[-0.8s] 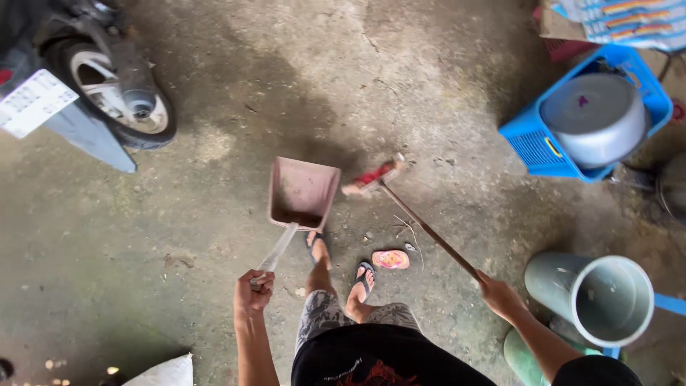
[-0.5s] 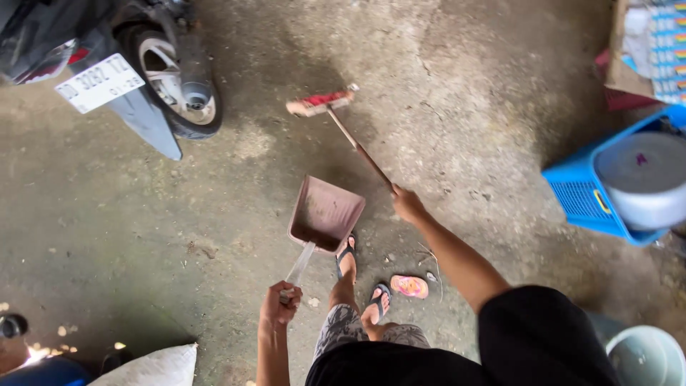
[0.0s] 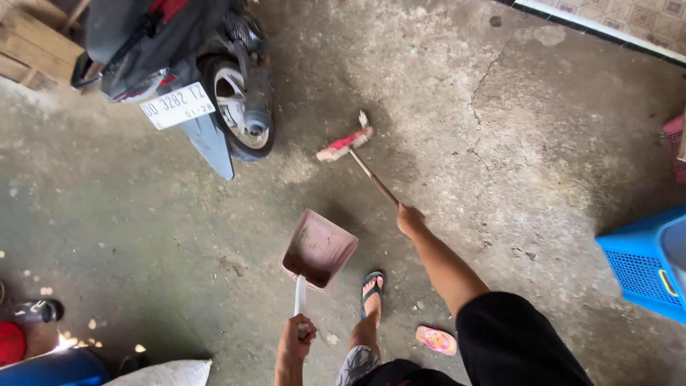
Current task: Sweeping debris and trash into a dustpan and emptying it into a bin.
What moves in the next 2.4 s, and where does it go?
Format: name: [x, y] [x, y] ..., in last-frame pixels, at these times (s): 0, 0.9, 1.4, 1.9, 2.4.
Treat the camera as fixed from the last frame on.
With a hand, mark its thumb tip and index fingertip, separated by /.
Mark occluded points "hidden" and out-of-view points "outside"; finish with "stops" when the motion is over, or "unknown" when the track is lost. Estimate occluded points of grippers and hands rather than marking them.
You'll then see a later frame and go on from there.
pink dustpan with long handle: [317, 251] [370, 289] [368, 309] [344, 290] [355, 320]
red broom with brown handle: [350, 150] [483, 324] [514, 326] [489, 320] [452, 299]
left hand: [303, 315]/[302, 318] [329, 338]/[325, 337] [322, 344]/[319, 342] [310, 356]/[309, 356] [316, 380]/[315, 379]
right hand: [399, 204]/[400, 206] outside outside outside outside

